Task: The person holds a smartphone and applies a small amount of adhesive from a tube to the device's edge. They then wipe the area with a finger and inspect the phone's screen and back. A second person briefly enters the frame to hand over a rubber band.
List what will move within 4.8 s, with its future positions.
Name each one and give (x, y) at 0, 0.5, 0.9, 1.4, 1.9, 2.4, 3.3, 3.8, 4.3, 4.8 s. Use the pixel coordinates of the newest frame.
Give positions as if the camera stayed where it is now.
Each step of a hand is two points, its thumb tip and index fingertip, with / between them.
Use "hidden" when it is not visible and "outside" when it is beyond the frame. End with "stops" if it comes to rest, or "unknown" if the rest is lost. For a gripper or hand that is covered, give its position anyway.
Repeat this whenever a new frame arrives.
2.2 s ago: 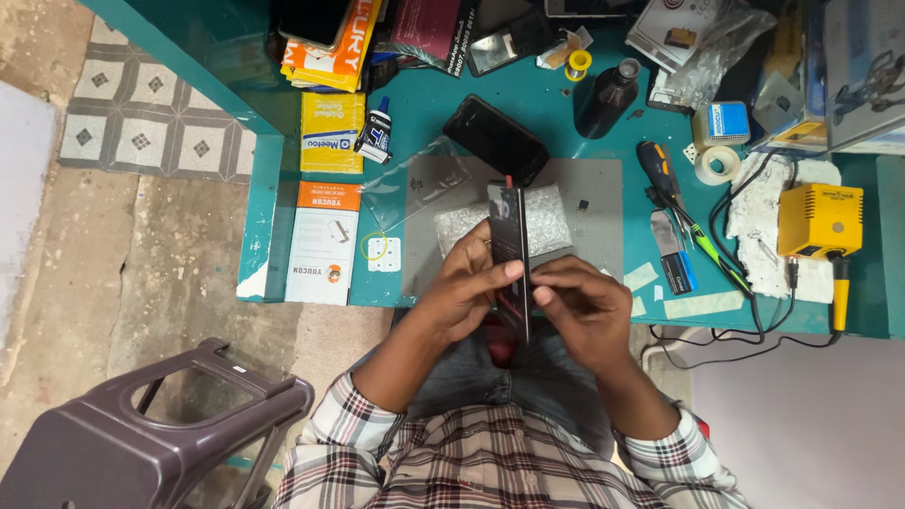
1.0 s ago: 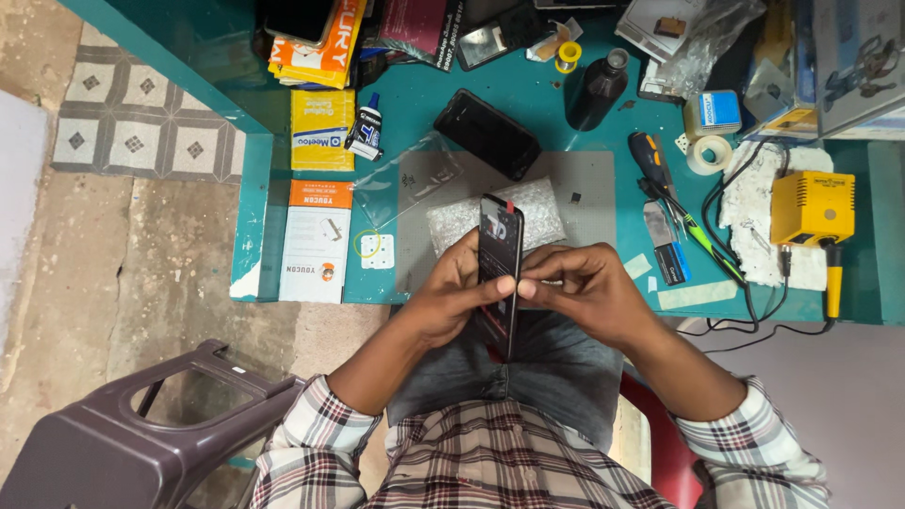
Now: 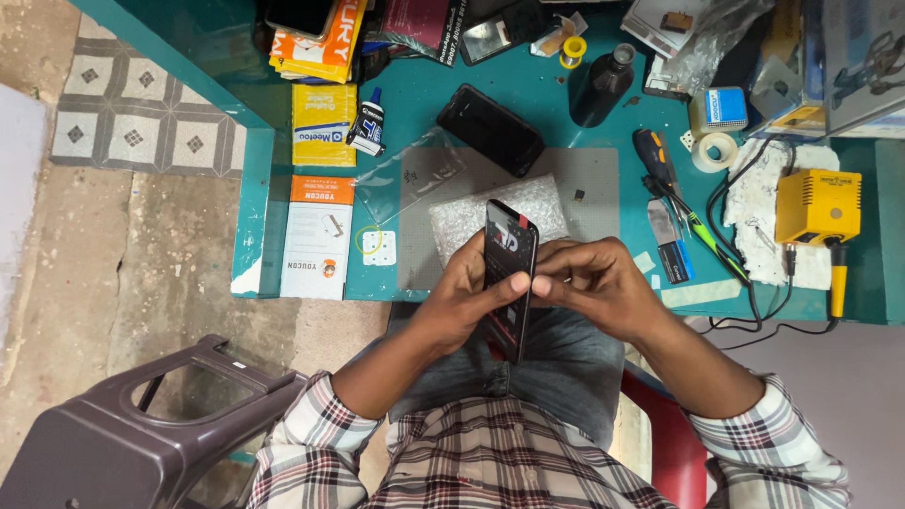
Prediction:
black smartphone with red-tabbed screen film: (509, 274) (507, 273) (507, 270) (508, 270) (513, 272) (519, 273) (520, 280) (518, 250) (516, 247) (514, 239)
left hand: (525, 280)/(527, 238) (518, 271)/(525, 242) (526, 291)/(519, 238) (542, 306)/(518, 230) (545, 313)/(523, 236) (551, 317)/(529, 239) (541, 309)/(538, 247) (479, 229)/(510, 229) (474, 229)/(507, 226) (501, 290)/(493, 209)
right hand: (541, 286)/(530, 281) (542, 265)/(529, 275) (545, 272)/(530, 268) (546, 273)/(532, 267) (552, 268)/(546, 283) (562, 256)/(541, 270) (550, 282)/(545, 284) (552, 262)/(541, 232) (573, 234)/(540, 239) (536, 293)/(539, 218)

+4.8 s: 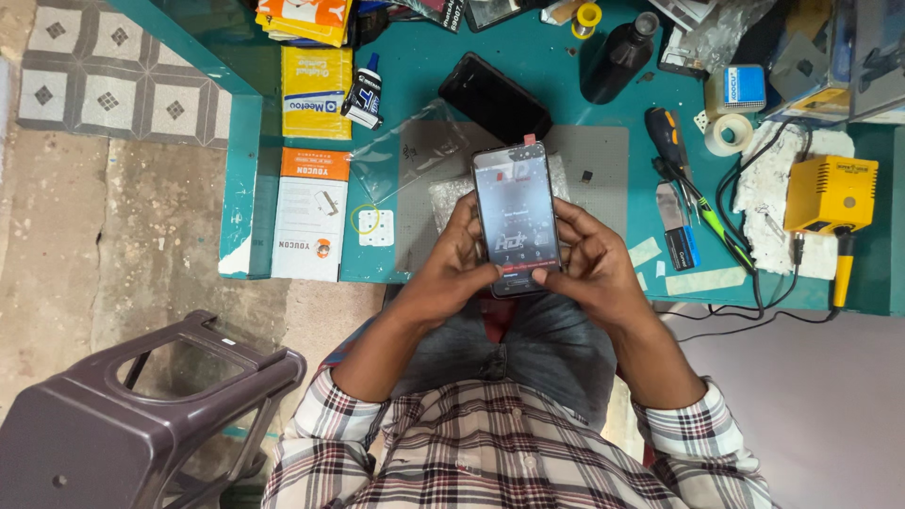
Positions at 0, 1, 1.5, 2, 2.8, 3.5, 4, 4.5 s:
left hand: (502, 272)/(497, 187) (508, 255)/(490, 191) (503, 264)/(482, 190) (504, 276)/(479, 190) (504, 271)/(477, 187) (508, 273)/(479, 190) (501, 276)/(479, 188) (505, 280)/(477, 189)
right hand: (538, 276)/(544, 198) (525, 257)/(538, 200) (537, 247)/(538, 200) (534, 254)/(535, 200) (531, 265)/(535, 201) stops

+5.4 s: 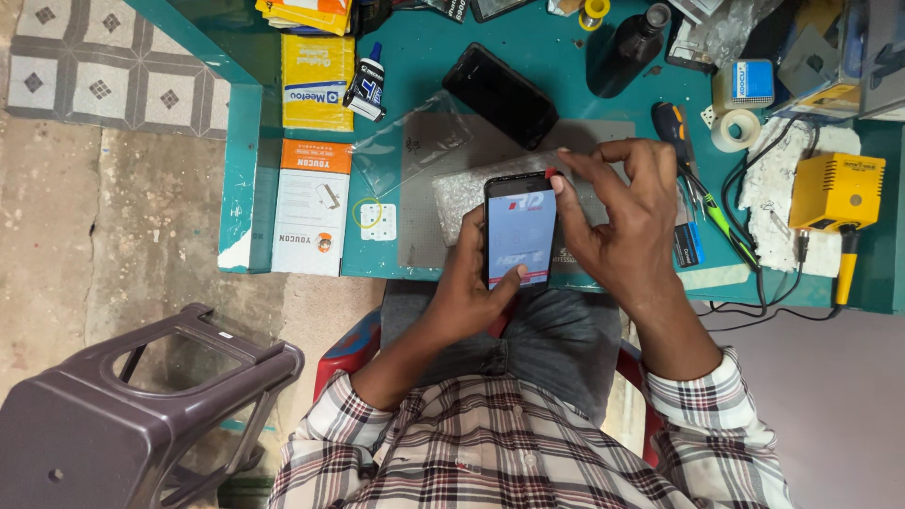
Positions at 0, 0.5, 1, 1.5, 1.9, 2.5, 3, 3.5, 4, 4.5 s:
black smartphone with red-tabbed screen film: (519, 233) (518, 234) (480, 189) (489, 187) (496, 190) (493, 196) (492, 194) (492, 198) (495, 206) (485, 213)
left hand: (523, 269)/(498, 205) (522, 267)/(497, 203) (497, 234)/(454, 162) (519, 252)/(464, 156) (534, 246)/(462, 154) (526, 243)/(453, 158) (529, 251)/(447, 157) (536, 255)/(456, 156) (513, 229)/(471, 173) (440, 175)/(465, 170)
right hand: (557, 178)/(565, 151) (559, 186)/(562, 175) (540, 324)/(540, 313) (554, 285)/(565, 276) (558, 267)/(566, 260) (540, 326)/(550, 326) (541, 322)/(545, 308) (561, 412)/(746, 365) (583, 242)/(550, 220) (563, 249)/(533, 233)

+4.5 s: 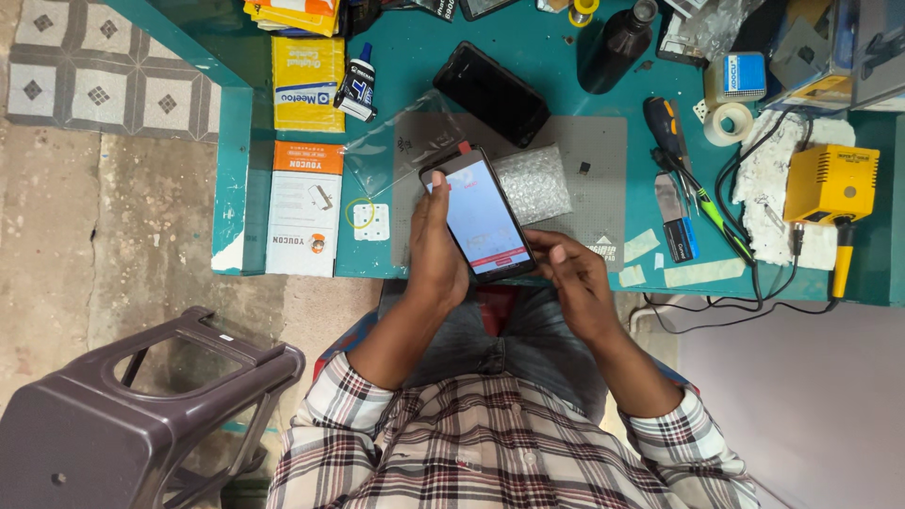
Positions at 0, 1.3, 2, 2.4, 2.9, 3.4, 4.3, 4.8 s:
black smartphone with red-tabbed screen film: (478, 215) (500, 223) (498, 206) (498, 204) stops
left hand: (433, 178)/(458, 172) (535, 248)/(496, 185) (522, 235)/(459, 164) (519, 234)/(458, 161) (523, 231)/(453, 156) (525, 235)/(448, 157) (520, 224)/(419, 153) (523, 223)/(414, 153)
right hand: (556, 250)/(527, 234) (526, 272)/(536, 216) (534, 266)/(542, 202) (537, 266)/(540, 198) (537, 266)/(532, 205) (537, 267)/(543, 196) (541, 271)/(531, 215) (546, 275)/(535, 213)

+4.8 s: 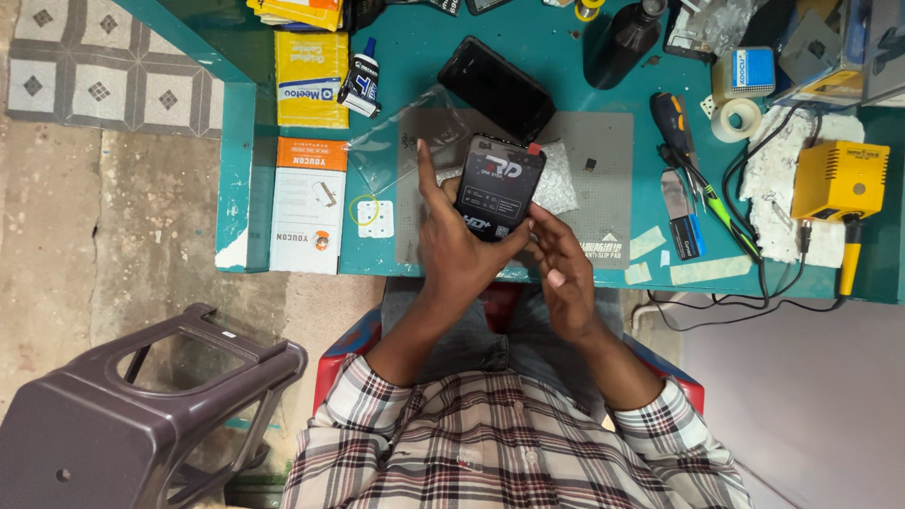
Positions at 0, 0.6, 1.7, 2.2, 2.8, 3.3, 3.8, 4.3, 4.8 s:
black smartphone with red-tabbed screen film: (498, 192) (498, 193) (511, 232) (527, 246) (540, 273) (563, 247) (585, 252) (580, 256) (577, 278)
left hand: (524, 218)/(414, 147) (525, 219)/(412, 144) (525, 257)/(504, 163) (549, 272)/(469, 172) (554, 268)/(485, 205) (554, 286)/(511, 212) (544, 293)/(449, 243) (542, 303)/(449, 263) (527, 324)/(442, 299)
right hand: (548, 271)/(537, 207) (554, 276)/(540, 209) (545, 287)/(562, 214) (524, 272)/(544, 240) (522, 276)/(541, 258) (554, 255)/(567, 238) (601, 255)/(597, 223) (595, 252)/(592, 226) (608, 261)/(596, 252)

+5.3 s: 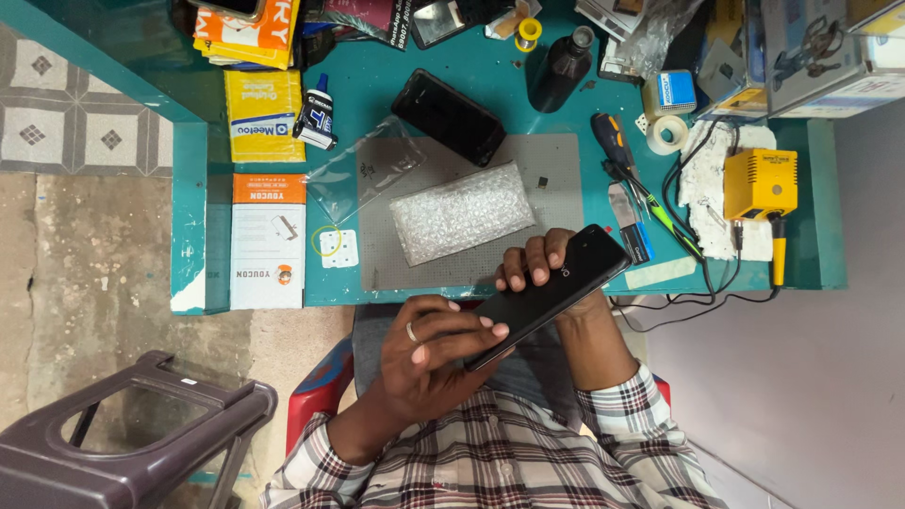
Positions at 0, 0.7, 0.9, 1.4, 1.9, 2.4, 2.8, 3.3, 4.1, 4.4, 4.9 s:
black smartphone with red-tabbed screen film: (547, 294) (552, 298) (551, 299) (548, 297) (547, 297) (548, 298) (549, 301) (552, 303) (549, 297) (512, 261) (505, 275)
left hand: (507, 354)/(495, 335) (512, 360)/(496, 340) (515, 359)/(491, 340) (509, 357)/(421, 334) (505, 352)/(424, 326) (507, 357)/(413, 331) (509, 361)/(493, 340) (515, 368)/(499, 345) (514, 360)/(434, 335) (486, 308)/(414, 252) (473, 279)/(464, 256)
right hand: (578, 262)/(555, 266) (585, 255)/(556, 268) (587, 253)/(555, 268) (580, 261)/(558, 271) (582, 255)/(559, 271) (582, 262)/(559, 274) (584, 261)/(559, 273) (586, 260)/(555, 271) (574, 263)/(551, 266) (524, 259)/(518, 241) (495, 285)/(511, 265)

